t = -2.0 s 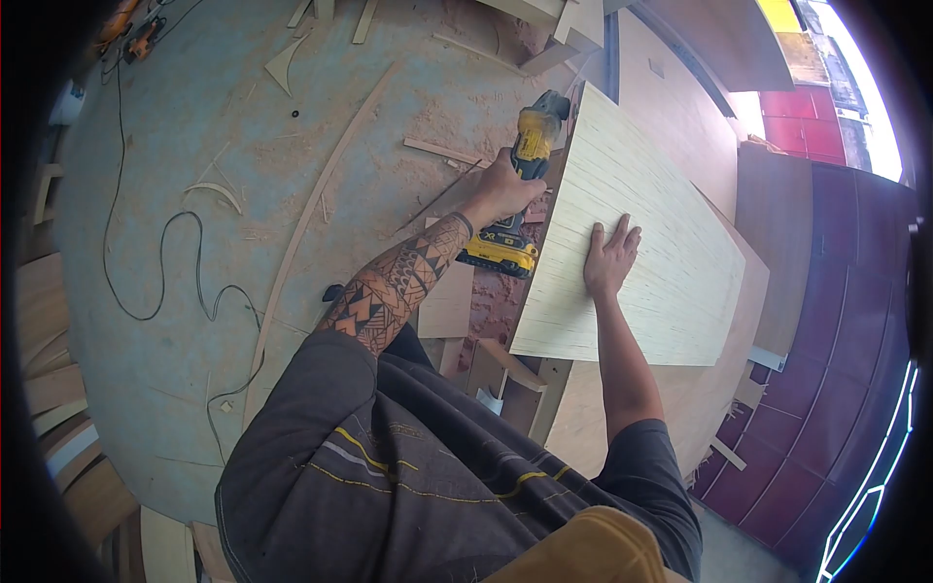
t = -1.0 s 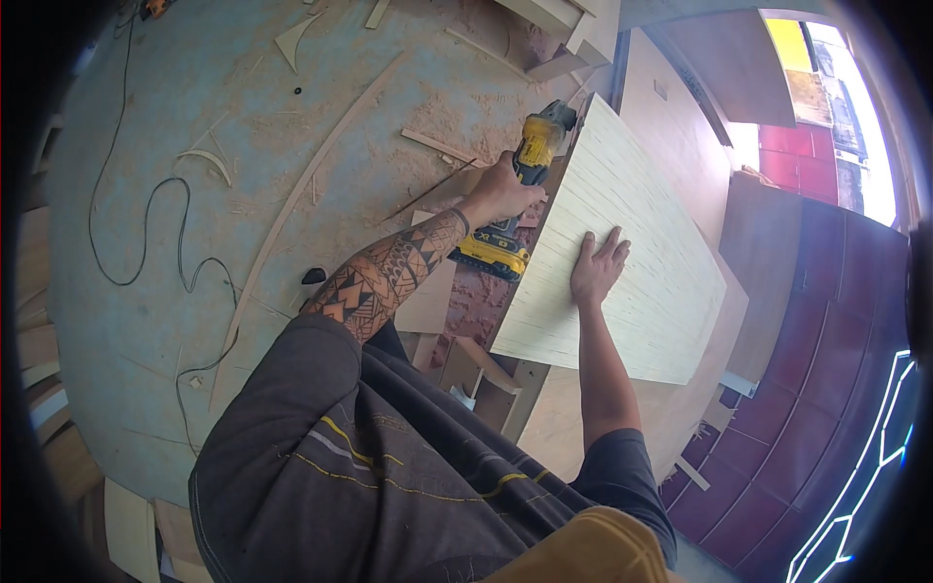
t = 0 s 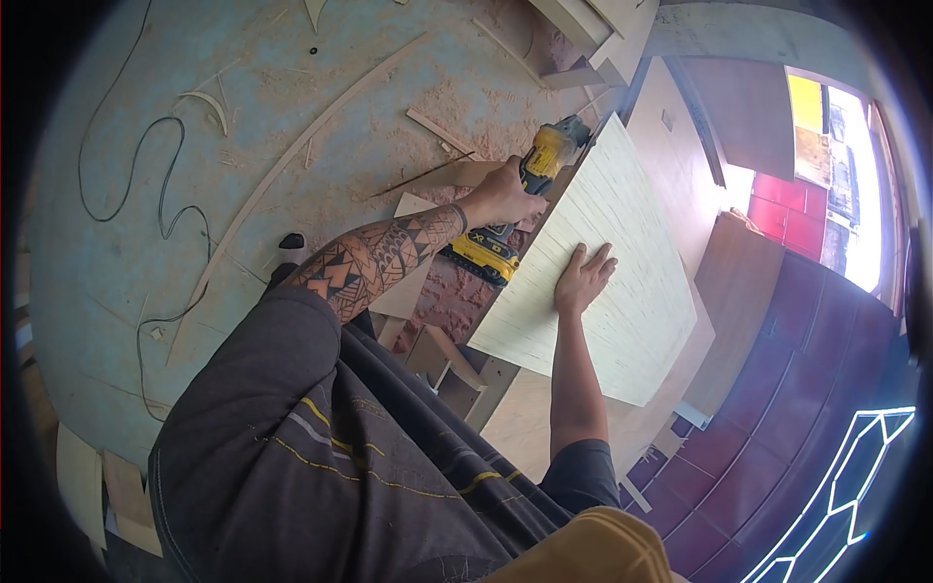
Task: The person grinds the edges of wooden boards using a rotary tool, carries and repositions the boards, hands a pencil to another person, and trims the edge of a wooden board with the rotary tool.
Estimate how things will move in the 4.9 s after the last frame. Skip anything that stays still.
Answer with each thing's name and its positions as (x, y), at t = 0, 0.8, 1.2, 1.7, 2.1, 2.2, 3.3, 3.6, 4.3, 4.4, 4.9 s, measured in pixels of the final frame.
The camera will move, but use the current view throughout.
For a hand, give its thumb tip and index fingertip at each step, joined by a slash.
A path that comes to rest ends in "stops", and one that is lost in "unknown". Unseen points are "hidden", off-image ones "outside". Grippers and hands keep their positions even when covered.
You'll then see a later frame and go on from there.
left hand: (537, 201)/(521, 174) (544, 205)/(521, 175) (544, 205)/(522, 176) (539, 203)/(525, 177) (541, 206)/(522, 173) (541, 206)/(523, 173) (545, 206)/(537, 186) (543, 208)/(536, 184) (541, 211)/(535, 185) stops

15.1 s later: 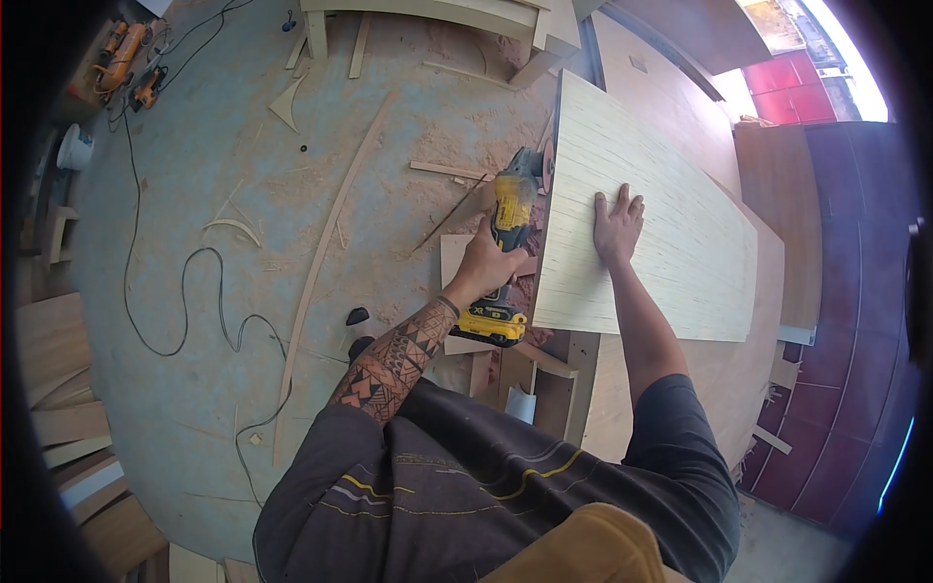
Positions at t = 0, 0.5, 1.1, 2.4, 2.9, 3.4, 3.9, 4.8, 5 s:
right hand: (599, 195)/(629, 186) (600, 219)/(617, 210) (594, 234)/(612, 215) (593, 238)/(614, 220) unknown

